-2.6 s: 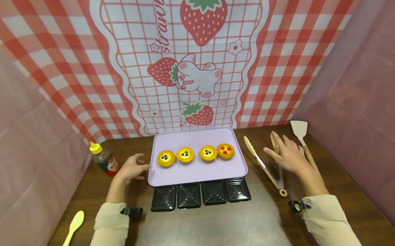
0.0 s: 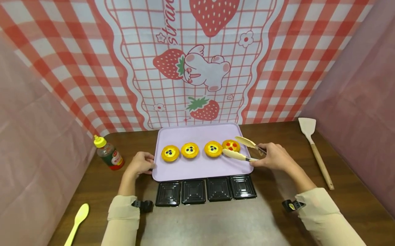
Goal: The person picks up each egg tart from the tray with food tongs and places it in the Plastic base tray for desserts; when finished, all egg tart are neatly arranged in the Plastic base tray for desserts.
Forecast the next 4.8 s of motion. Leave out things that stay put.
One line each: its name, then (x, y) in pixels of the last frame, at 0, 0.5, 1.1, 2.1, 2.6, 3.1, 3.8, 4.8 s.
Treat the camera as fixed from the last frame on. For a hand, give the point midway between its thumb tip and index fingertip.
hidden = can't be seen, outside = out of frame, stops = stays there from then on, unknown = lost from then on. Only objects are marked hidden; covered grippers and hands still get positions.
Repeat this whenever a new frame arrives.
cream-tipped metal food tongs: (255, 154) (254, 155) (255, 154) (273, 168) (278, 182) (273, 190) (271, 193) (272, 186)
egg tart with red berries: (231, 147) (231, 147) (232, 147) (243, 157) (245, 170) (243, 181) (242, 185) (242, 186)
right hand: (253, 155) (252, 156) (253, 155) (274, 169) (277, 182) (274, 191) (271, 195) (272, 186)

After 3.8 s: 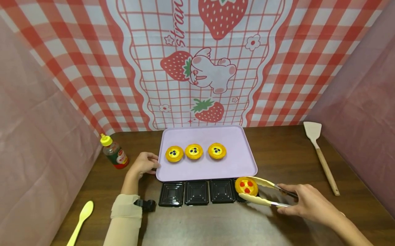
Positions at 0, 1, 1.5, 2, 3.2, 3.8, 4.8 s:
cream-tipped metal food tongs: (275, 196) (277, 189) (267, 167) (244, 151) (236, 156) (242, 151) (255, 164)
egg tart with blueberries: (217, 151) (217, 151) (217, 151) (217, 151) (217, 152) (221, 146) (223, 161)
right hand: (275, 198) (277, 189) (267, 166) (244, 151) (237, 157) (243, 152) (254, 165)

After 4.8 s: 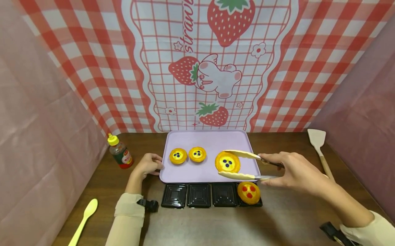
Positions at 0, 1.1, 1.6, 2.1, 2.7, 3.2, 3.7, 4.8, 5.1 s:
cream-tipped metal food tongs: (259, 168) (251, 191) (250, 190) (255, 184) (255, 174) (233, 149) (218, 141) (214, 154) (214, 155)
egg tart with blueberries: (227, 163) (225, 191) stops
right hand: (258, 169) (251, 192) (250, 191) (256, 185) (255, 173) (232, 150) (218, 143) (215, 155) (216, 156)

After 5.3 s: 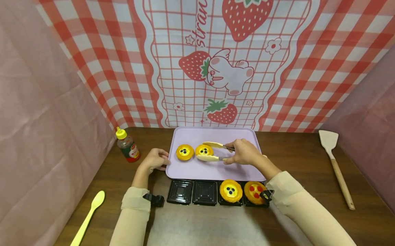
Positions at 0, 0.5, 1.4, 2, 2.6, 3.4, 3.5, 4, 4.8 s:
cream-tipped metal food tongs: (222, 153) (225, 151) (236, 161) (237, 171) (230, 188) (228, 188) (228, 189) (231, 185) (234, 171)
egg tart with blueberries: (204, 152) (206, 149) (207, 158) (207, 170) (207, 188) (205, 189) stops
right hand: (224, 154) (226, 152) (236, 162) (237, 172) (231, 187) (229, 189) (229, 189) (231, 186) (233, 171)

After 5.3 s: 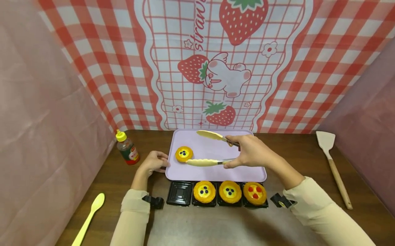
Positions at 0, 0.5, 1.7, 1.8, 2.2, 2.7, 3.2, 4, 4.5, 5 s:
cream-tipped metal food tongs: (222, 152) (208, 148) (202, 155) (202, 155) (202, 154) (205, 149) (205, 157) (204, 181) (201, 187) (201, 187)
egg tart with blueberries: (184, 154) (184, 154) (184, 154) (184, 153) (185, 153) (184, 146) (182, 156) (179, 183) (179, 189) (179, 190)
right hand: (223, 153) (209, 150) (203, 156) (203, 157) (203, 156) (205, 150) (206, 158) (205, 181) (202, 187) (202, 187)

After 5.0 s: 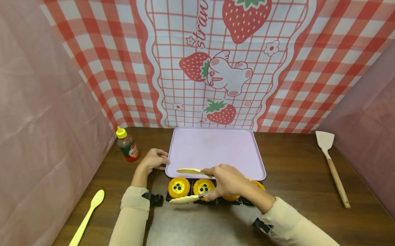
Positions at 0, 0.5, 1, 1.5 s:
cream-tipped metal food tongs: (201, 184) (218, 170) (266, 156) (285, 159)
right hand: (203, 185) (218, 169) (264, 156) (283, 159)

